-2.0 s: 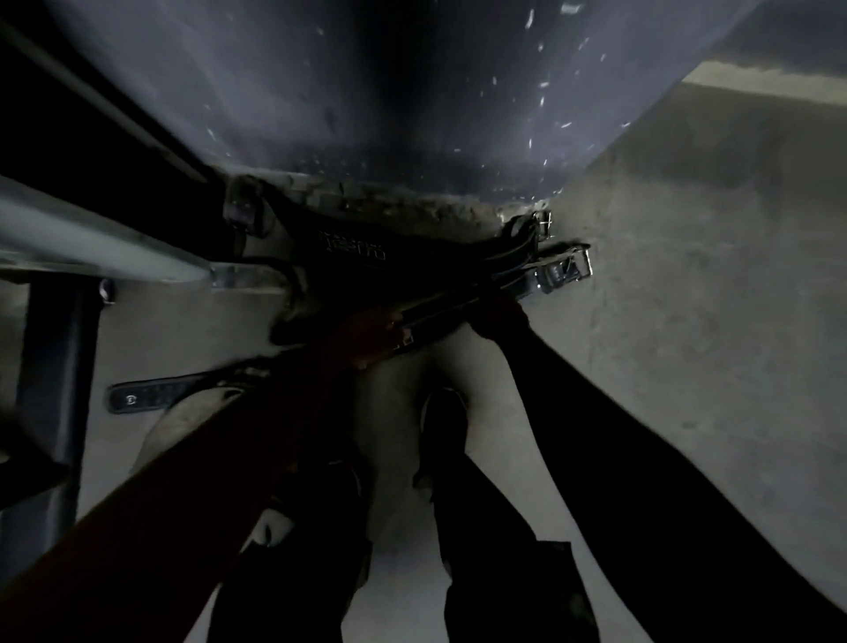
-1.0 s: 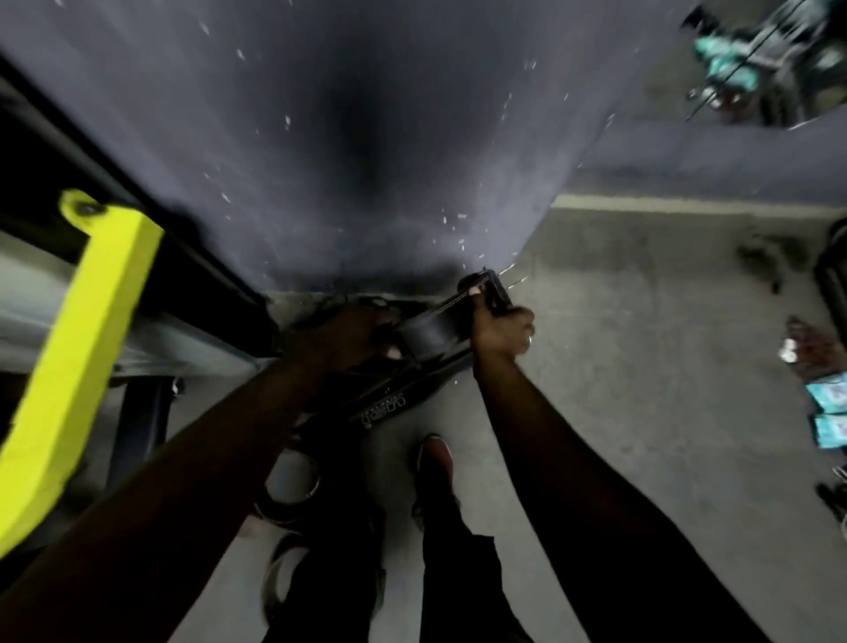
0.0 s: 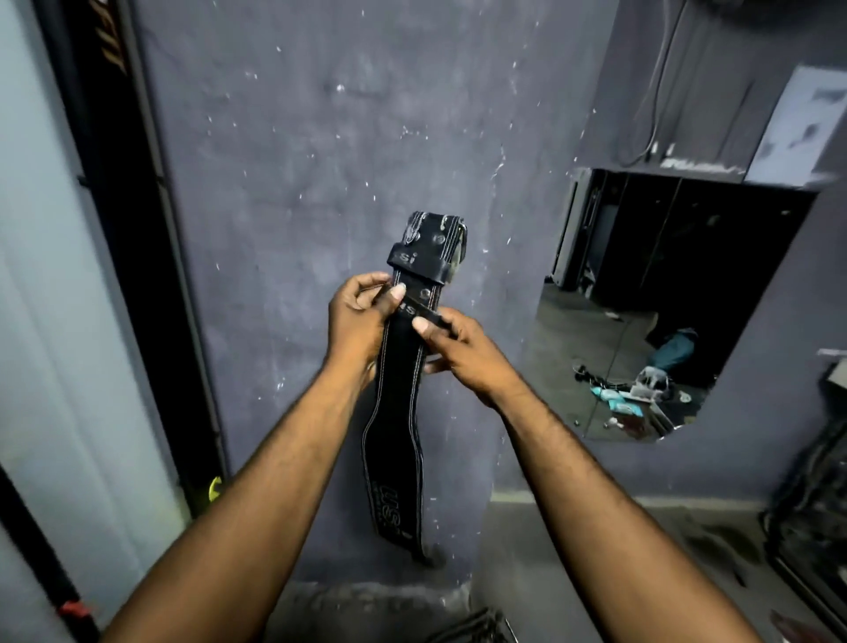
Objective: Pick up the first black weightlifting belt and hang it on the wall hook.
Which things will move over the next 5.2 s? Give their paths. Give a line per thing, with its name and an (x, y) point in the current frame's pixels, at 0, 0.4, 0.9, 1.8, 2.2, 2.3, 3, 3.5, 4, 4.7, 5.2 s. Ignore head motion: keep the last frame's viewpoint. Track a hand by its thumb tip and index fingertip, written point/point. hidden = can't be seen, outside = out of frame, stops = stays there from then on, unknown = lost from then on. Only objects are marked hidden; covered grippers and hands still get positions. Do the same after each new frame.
black USI leather weightlifting belt: (393, 464) (406, 430) (403, 385) (415, 319) (406, 308) (404, 312) (387, 309) (393, 318) (403, 321) (419, 331) (415, 307)
left hand: (400, 293)/(392, 281) (418, 258)/(425, 244) (397, 220)/(379, 183) (380, 148)/(346, 108) (358, 142)/(320, 106) (359, 146)/(321, 112) (331, 137)/(288, 103) (367, 139)/(359, 98) (417, 219)/(430, 199) (424, 326)/(425, 295) (396, 339)/(384, 295)
right hand: (415, 325)/(411, 322) (434, 280)/(446, 289) (402, 289)/(398, 282) (420, 308)/(429, 308) (422, 341)/(428, 322) (420, 344)/(427, 326) (426, 394)/(432, 363) (416, 375)/(418, 366) (459, 190)/(469, 173) (509, 166)/(527, 150) (516, 157)/(539, 145)

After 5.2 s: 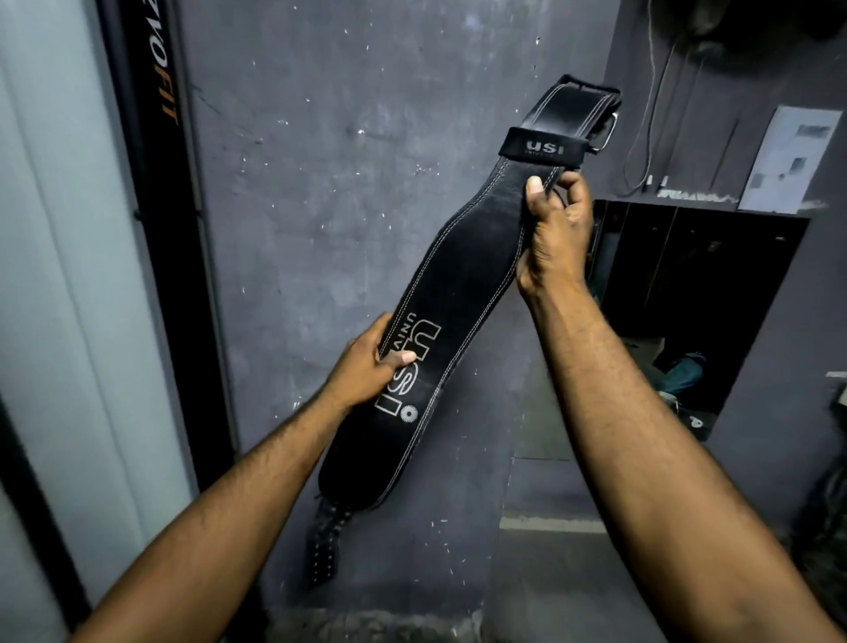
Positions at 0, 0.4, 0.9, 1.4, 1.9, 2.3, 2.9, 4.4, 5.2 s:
black USI leather weightlifting belt: (430, 325) (434, 324) (439, 366) (441, 458) (383, 438) (409, 373) (477, 257) (457, 245) (461, 250)
left hand: (414, 353)/(402, 314) (408, 398)/(399, 358) (427, 262)/(411, 253) (433, 232)/(424, 225) (413, 214)/(395, 197) (445, 180)/(430, 152) (485, 37)/outside (459, 193)/(452, 184) (454, 261)/(433, 254)
right hand: (521, 192)/(540, 182) (519, 191)/(536, 181) (465, 243)/(475, 230) (453, 266)/(460, 243) (428, 252)/(450, 194) (451, 213)/(472, 153) (498, 63)/outside (461, 200)/(472, 198) (461, 271)/(486, 255)

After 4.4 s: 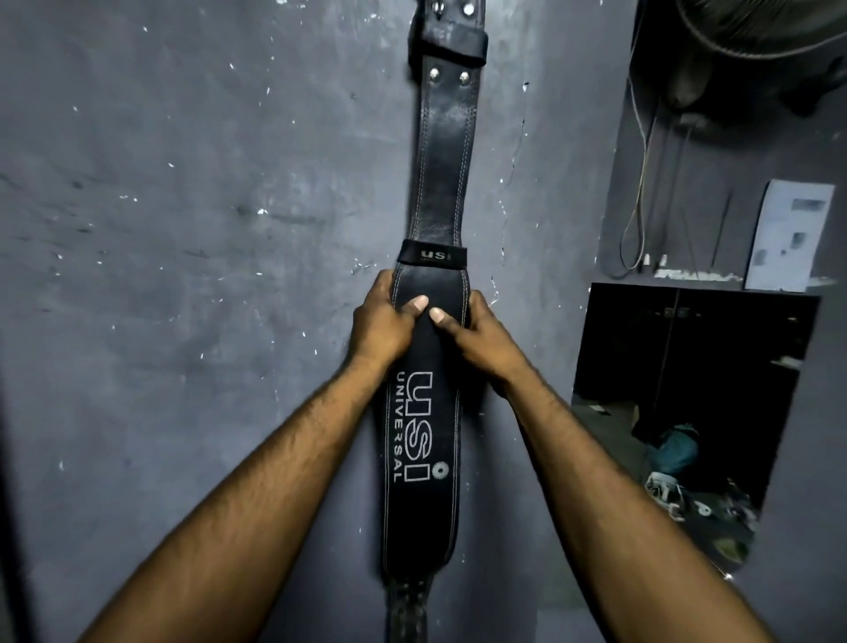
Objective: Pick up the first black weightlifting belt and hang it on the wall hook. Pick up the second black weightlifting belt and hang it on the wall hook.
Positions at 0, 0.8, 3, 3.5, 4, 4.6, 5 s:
left hand: (424, 300)/(412, 285) (421, 401)/(388, 391) unknown
right hand: (427, 310)/(443, 303) (433, 416)/(470, 386) unknown

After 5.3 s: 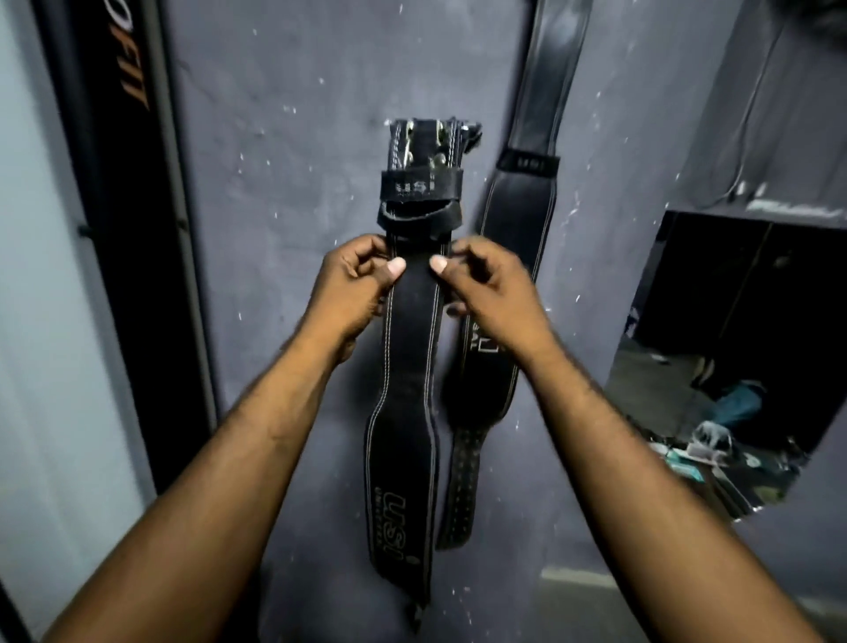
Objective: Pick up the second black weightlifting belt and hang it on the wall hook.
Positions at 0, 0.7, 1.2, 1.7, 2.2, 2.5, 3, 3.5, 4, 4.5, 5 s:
black USI leather weightlifting belt: (401, 464) (496, 443) (486, 429) (481, 377) (480, 383) (477, 357) (472, 344) (469, 339) (452, 334) (491, 382) (487, 394)
left hand: (400, 267)/(403, 266) (490, 210)/(483, 239) (471, 216)/(478, 221) (455, 205)/(447, 179) (441, 196)/(419, 175) (422, 181)/(403, 163) (415, 174)/(401, 157) (401, 168)/(386, 153) (398, 162)/(393, 134) (480, 168)/(484, 148) (503, 302)/(498, 270)
right hand: (437, 266)/(435, 269) (500, 234)/(513, 264) (484, 277)/(498, 299) (472, 295)/(482, 265) (474, 312)/(492, 277) (482, 332)/(500, 290) (485, 368)/(502, 323) (501, 396)/(510, 357) (501, 477)/(497, 456) (503, 231)/(493, 220) (546, 187)/(567, 153)

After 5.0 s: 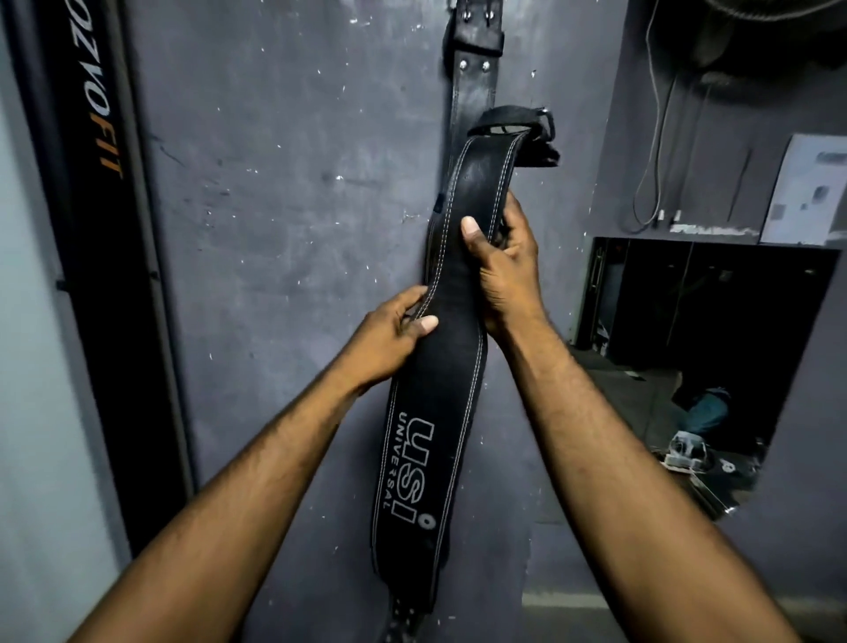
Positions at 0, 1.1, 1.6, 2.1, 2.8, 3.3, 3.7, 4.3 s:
black USI leather weightlifting belt: (430, 404) (441, 398) (438, 392) (442, 393) (434, 430) (421, 494) (356, 492) (374, 370)
left hand: (436, 323)/(435, 297) (435, 392)/(440, 371) (422, 415)/(425, 392) (420, 461)/(423, 434) (429, 294)/(434, 302) (409, 261)/(405, 241) (399, 253)/(380, 213) (395, 171)/(372, 113)
right hand: (459, 227)/(477, 199) (494, 222)/(510, 196) (490, 222)/(509, 196) (484, 221)/(503, 191) (448, 278)/(455, 247) (438, 292)/(458, 252) (425, 266)/(447, 222) (405, 168)/(435, 111)

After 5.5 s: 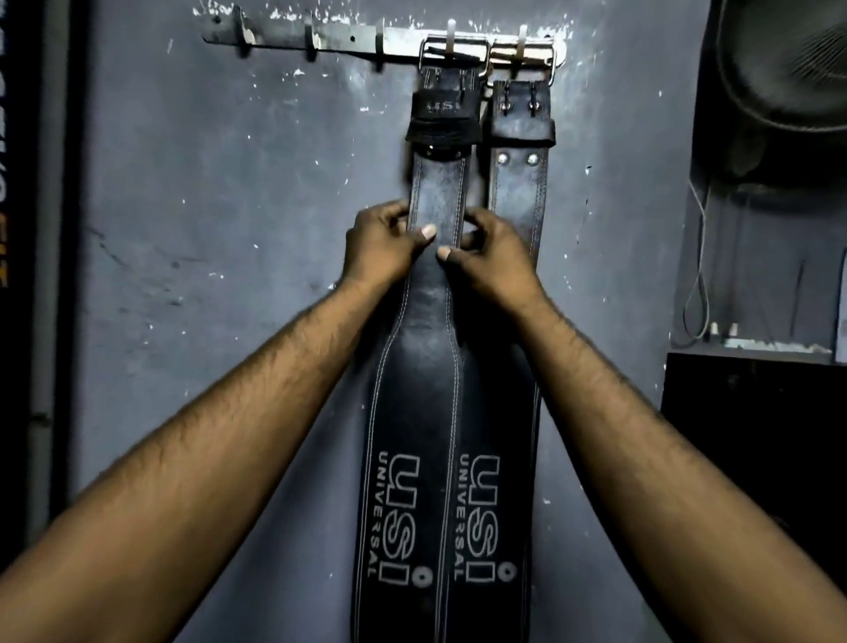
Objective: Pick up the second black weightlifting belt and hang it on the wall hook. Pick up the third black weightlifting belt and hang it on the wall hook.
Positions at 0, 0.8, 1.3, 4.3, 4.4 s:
black USI leather weightlifting belt: (410, 451) (421, 447) (432, 447) outside outside
left hand: (435, 235)/(430, 219) (424, 359)/(417, 341) (422, 450)/(413, 426) unknown
right hand: (436, 255)/(447, 227) (424, 394)/(448, 372) (431, 453)/(462, 425) outside outside

